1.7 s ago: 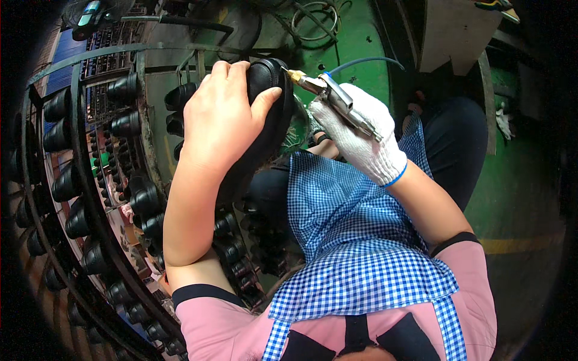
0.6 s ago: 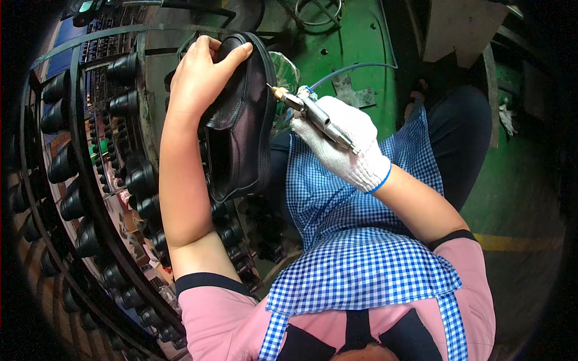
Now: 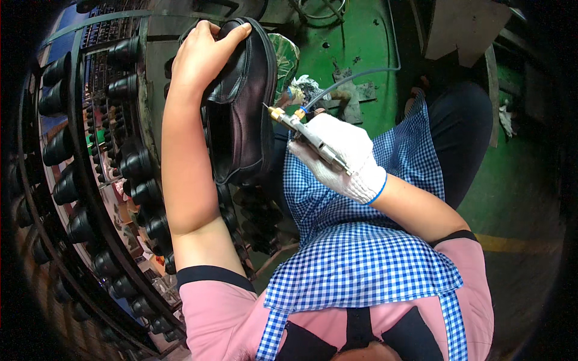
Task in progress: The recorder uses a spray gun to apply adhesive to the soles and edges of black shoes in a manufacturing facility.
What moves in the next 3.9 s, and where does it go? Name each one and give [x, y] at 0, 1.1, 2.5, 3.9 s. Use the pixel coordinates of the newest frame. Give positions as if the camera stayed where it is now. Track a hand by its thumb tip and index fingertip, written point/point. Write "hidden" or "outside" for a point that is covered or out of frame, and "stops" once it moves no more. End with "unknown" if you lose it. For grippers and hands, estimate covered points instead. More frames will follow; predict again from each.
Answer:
metal adhesive spray gun: [309, 137] [311, 184] [355, 82] [329, 92]
black leather shoe: [242, 104] [242, 100] [104, 144] [126, 123]
black leather shoe: [122, 88] [122, 88] [122, 88] [243, 90]
left hand: [246, 29]/[212, 32] [242, 28]/[210, 32] [125, 125]/[121, 128] [282, 162]/[268, 152]
right hand: [296, 142]/[303, 134] [298, 192]/[306, 179] [345, 93]/[342, 56] [316, 103]/[318, 65]

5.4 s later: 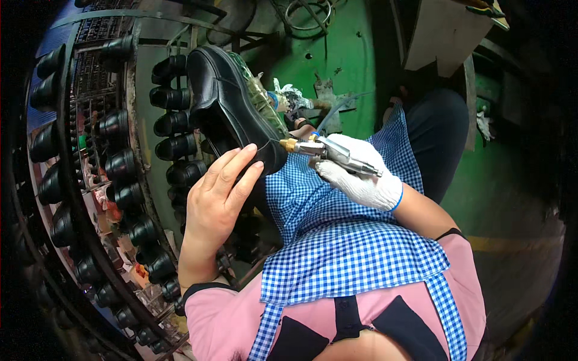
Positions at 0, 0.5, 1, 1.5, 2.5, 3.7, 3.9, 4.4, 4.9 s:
metal adhesive spray gun: [332, 155] [335, 163] [352, 155] [340, 92] [290, 114] [316, 157] [326, 167] [354, 165] [357, 122]
black leather shoe: [233, 108] [236, 110] [250, 104] [265, 77] [226, 106] [228, 120] [229, 119] [244, 104] [280, 84]
tape-wrapped rotating shoe stand: [257, 95] [260, 97] [257, 85] [287, 105] [261, 100] [243, 74] [242, 76] [241, 75] [256, 82]
left hand: [243, 184]/[260, 161] [243, 179]/[261, 156] [260, 151]/[277, 114] [267, 69]/[247, 37] [191, 45]/[180, 42] [238, 192]/[227, 164] [244, 190]/[241, 160] [268, 163]/[289, 116] [284, 108]/[284, 60]
right hand: [317, 168]/[313, 159] [317, 181]/[324, 169] [332, 171]/[341, 158] [316, 105]/[322, 94] [270, 126]/[275, 110] [304, 169]/[310, 158] [314, 180]/[322, 168] [339, 180]/[346, 162] [335, 135]/[342, 121]

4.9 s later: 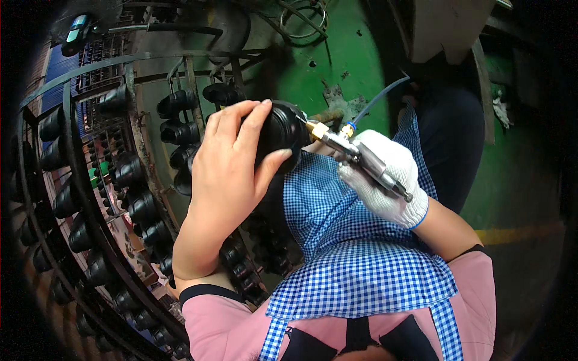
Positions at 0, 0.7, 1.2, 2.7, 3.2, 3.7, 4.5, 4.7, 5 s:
metal adhesive spray gun: [358, 155] [307, 102] [294, 134] [309, 211] [337, 166] [327, 130] [316, 137] [322, 138] [321, 132]
black leather shoe: [266, 137] [241, 138] [227, 150] [231, 145] [232, 149] [238, 142] [122, 132] stops
tape-wrapped rotating shoe stand: [249, 123] [272, 131] [264, 126] [259, 110] [265, 127] stops
left hand: [279, 153]/[268, 104] [247, 85]/[215, 77] [230, 76]/[201, 83] [215, 70]/[190, 81] [196, 87]/[185, 87] [273, 218]/[259, 208] [120, 116]/[119, 118] [117, 101]/[104, 102] [126, 75]/[126, 73]
right hand: [336, 173]/[341, 157] [282, 118]/[289, 107] [277, 148]/[276, 128] [298, 220]/[304, 209] [317, 182]/[319, 164] [315, 134]/[311, 114] [298, 153]/[297, 109] [303, 153]/[304, 114] [307, 147]/[303, 104]

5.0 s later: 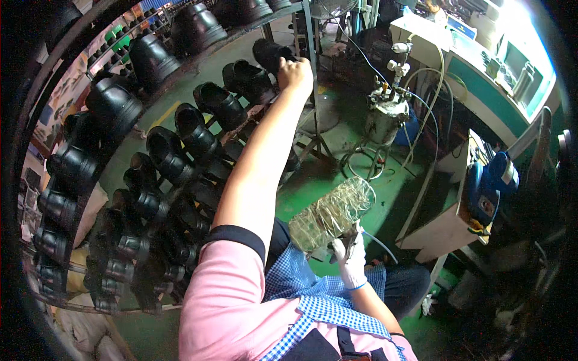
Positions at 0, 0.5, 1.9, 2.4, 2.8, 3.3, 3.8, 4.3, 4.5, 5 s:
metal adhesive spray gun: [350, 242] [353, 231] [342, 241] [357, 276] [353, 279] [354, 289] [373, 280] [381, 228] [365, 222] [347, 256]
black leather shoe: [274, 58] [334, 201] [332, 211] [331, 212] [332, 213] [335, 217] [349, 223] [340, 207] [319, 203] [314, 203]
tape-wrapped rotating shoe stand: [331, 214] [331, 214] [331, 214] [341, 212] [342, 213] [346, 215] [360, 212] [351, 222] [343, 215] [349, 210]
left hand: [305, 69]/[302, 66] [314, 235]/[321, 222] [302, 262]/[324, 255] [303, 264]/[327, 260] [300, 260]/[327, 258] [312, 257]/[333, 255] [347, 244]/[373, 232] [373, 188]/[371, 165] [362, 169]/[349, 147] [292, 203]/[283, 180]
right hand: [334, 242]/[356, 220] [343, 230]/[351, 218] [335, 241]/[343, 231] [350, 279]/[345, 273] [340, 284]/[342, 278] [340, 291]/[348, 287] [359, 282]/[367, 277] [372, 227]/[372, 225] [356, 220]/[357, 217] [335, 257]/[340, 248]

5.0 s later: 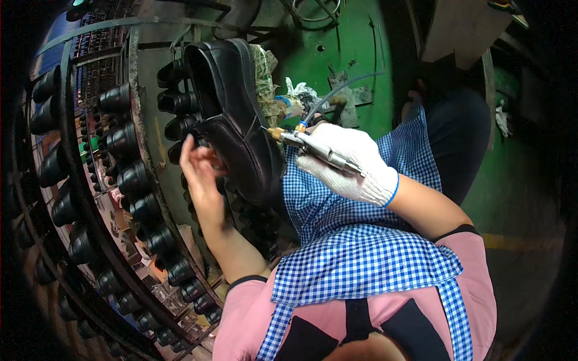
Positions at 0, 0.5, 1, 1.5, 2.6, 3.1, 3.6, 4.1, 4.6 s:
metal adhesive spray gun: [318, 148] [339, 177] [370, 179] [374, 130] [311, 157] [319, 189] [330, 189] [342, 129] [332, 121]
black leather shoe: [235, 119] [238, 122] [247, 124] [288, 97] [237, 122] [237, 120] [239, 118] [237, 115] [241, 118]
tape-wrapped rotating shoe stand: [266, 95] [265, 94] [269, 88] hidden [273, 98] [276, 105] stops
left hand: [199, 156]/[188, 135] [256, 198]/[242, 176] [277, 179]/[279, 150] [294, 106]/[289, 62] [229, 41]/[197, 53] [230, 40]/[197, 51] [228, 39]/[195, 49] [241, 188]/[220, 173] [254, 198]/[246, 185]
right hand: [297, 164]/[300, 145] [322, 191]/[331, 180] [351, 194]/[361, 179] [351, 143]/[359, 132] [300, 167]/[306, 154] [308, 198]/[316, 186] [319, 201]/[323, 186] [327, 137]/[332, 121] [320, 129]/[325, 120]

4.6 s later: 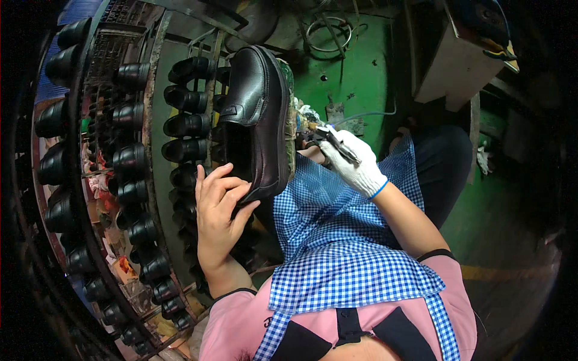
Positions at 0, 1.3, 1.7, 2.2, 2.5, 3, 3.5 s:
metal adhesive spray gun: [332, 142] [342, 145] [330, 141] [333, 144] [335, 145] [325, 143] [305, 130]
black leather shoe: [256, 122] [265, 126] [220, 107] [137, 28] [137, 37] [137, 37] hidden
black leather shoe: [191, 69] [191, 69] [191, 69] [191, 69] [191, 69] [210, 73] [258, 120]
left hand: [253, 201]/[249, 186] [290, 198]/[279, 189] [236, 179]/[213, 165] [154, 22]/[140, 21] [176, 20]/[165, 19] [222, 75]/[211, 69] [275, 179]/[260, 168]
right hand: [321, 147]/[326, 140] [325, 153]/[326, 133] [310, 153]/[316, 120] [315, 159]/[319, 119] [316, 160]/[320, 121] [313, 155]/[319, 117] [291, 146]/[298, 112]

